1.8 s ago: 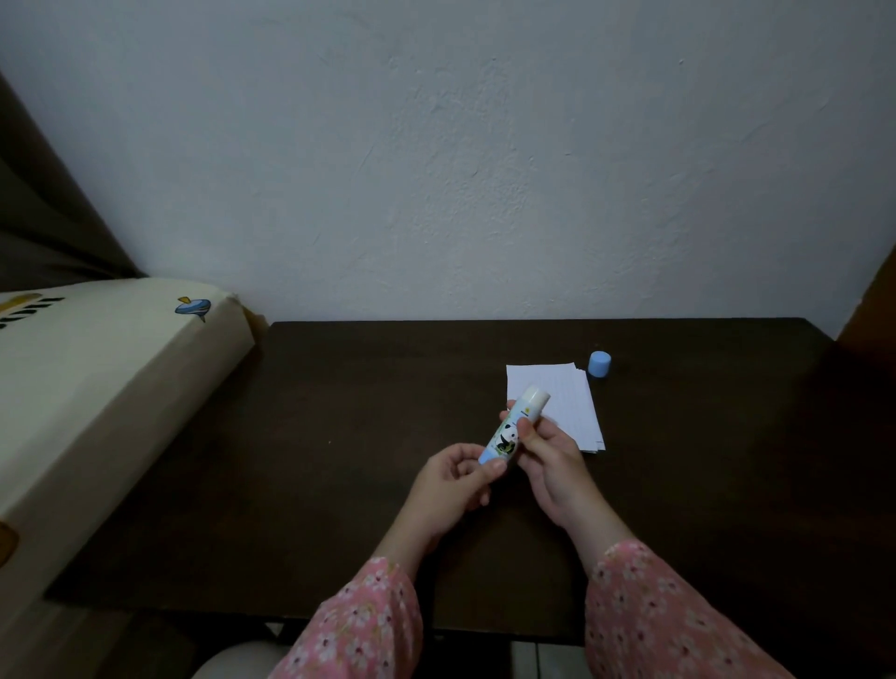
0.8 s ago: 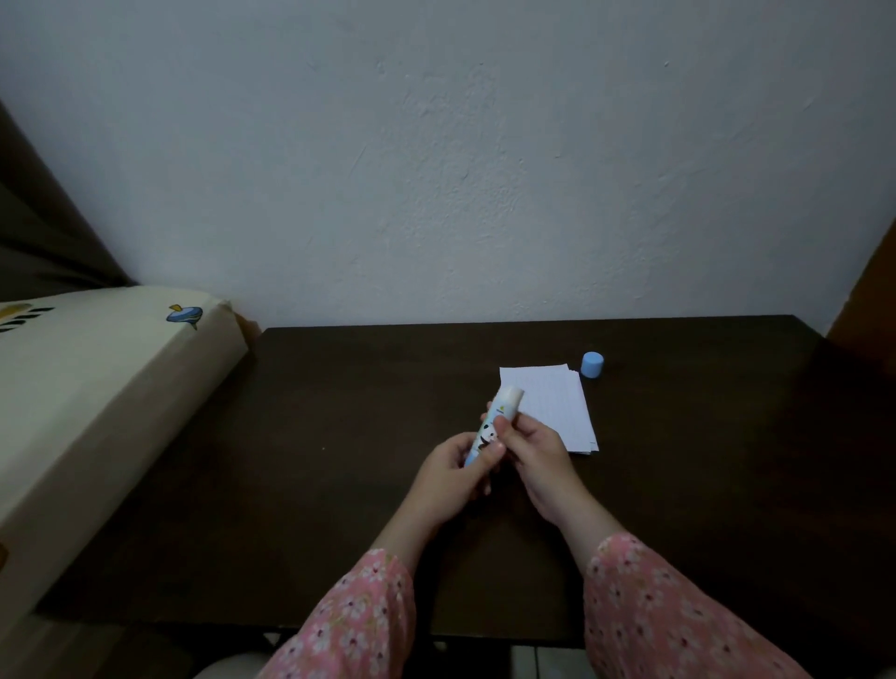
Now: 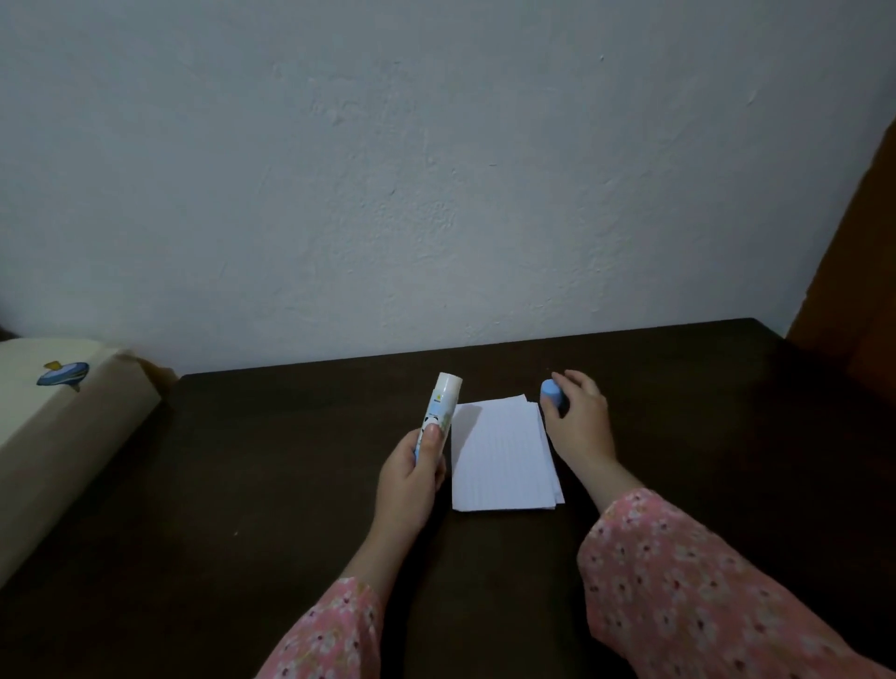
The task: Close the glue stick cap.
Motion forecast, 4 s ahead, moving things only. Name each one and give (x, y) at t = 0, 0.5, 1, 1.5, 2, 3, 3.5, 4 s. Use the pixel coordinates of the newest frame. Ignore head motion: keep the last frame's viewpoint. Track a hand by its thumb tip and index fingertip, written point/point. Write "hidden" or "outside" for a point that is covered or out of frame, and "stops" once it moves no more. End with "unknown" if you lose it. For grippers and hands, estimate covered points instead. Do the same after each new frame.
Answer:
glue stick with panda label: (437, 416) (436, 421) (417, 444) (365, 452) (351, 433) (349, 457) (354, 471) (366, 473)
light blue glue stick cap: (552, 393) (556, 401) (481, 401) (415, 401) (395, 389) (396, 422) (399, 443) (412, 440)
left hand: (431, 423)/(448, 445) (433, 425)/(448, 452) (412, 452)/(425, 473) (356, 460)/(375, 472) (344, 437)/(357, 467) (342, 458)/(357, 486) (352, 467)/(359, 498) (362, 470)/(373, 504)
right hand: (547, 395)/(556, 368) (550, 402)/(558, 377) (489, 396)/(489, 367) (430, 395)/(426, 363) (410, 390)/(403, 354) (409, 414)/(398, 387) (400, 406)/(403, 438) (422, 415)/(411, 409)

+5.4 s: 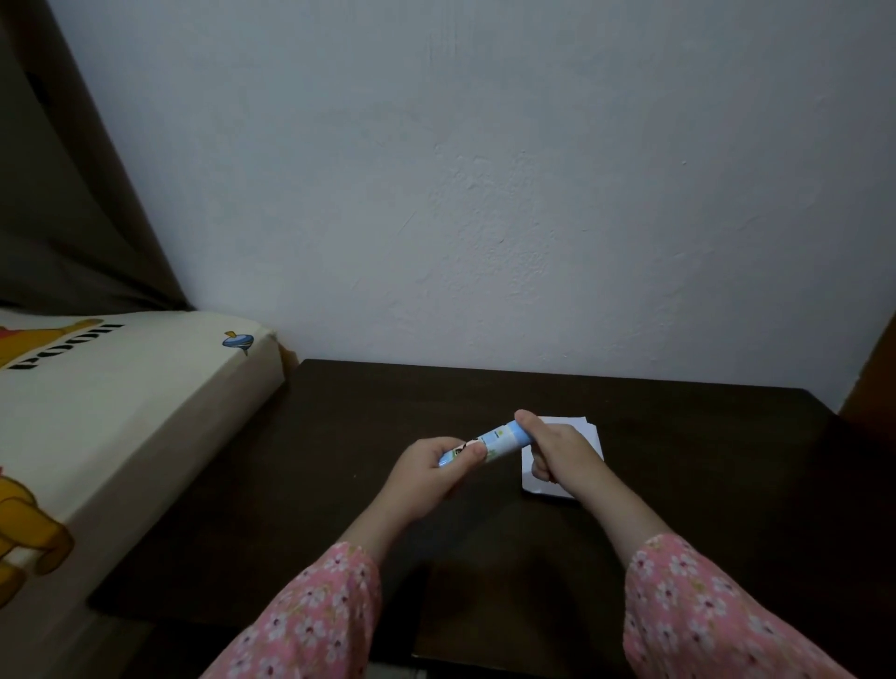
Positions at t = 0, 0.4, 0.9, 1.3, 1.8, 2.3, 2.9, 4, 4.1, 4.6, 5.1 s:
glue stick with panda label: (482, 448) (494, 455) (491, 456) (492, 466) (485, 453) (472, 452) (465, 440) (484, 445) (487, 448) (488, 428) (489, 415)
light blue glue stick cap: (521, 433) (529, 440) (529, 446) (527, 458) (524, 443) (508, 439) (504, 424) (522, 433) (523, 436) (489, 401) (488, 390)
left hand: (482, 442)/(482, 469) (495, 451)/(495, 475) (495, 450)/(494, 465) (497, 459)/(497, 474) (486, 443)/(486, 467) (474, 449)/(479, 463) (469, 430)/(472, 458) (493, 454)/(494, 432) (495, 456)/(495, 434) (499, 436)/(485, 410) (500, 431)/(486, 404)
right hand: (517, 409)/(513, 443) (519, 410)/(515, 438) (534, 454)/(546, 407) (528, 439)/(543, 469) (524, 421)/(512, 440) (503, 408)/(498, 447) (504, 405)/(494, 420) (527, 414)/(514, 440) (526, 414)/(515, 442) (551, 485)/(563, 440) (550, 480)/(546, 442)

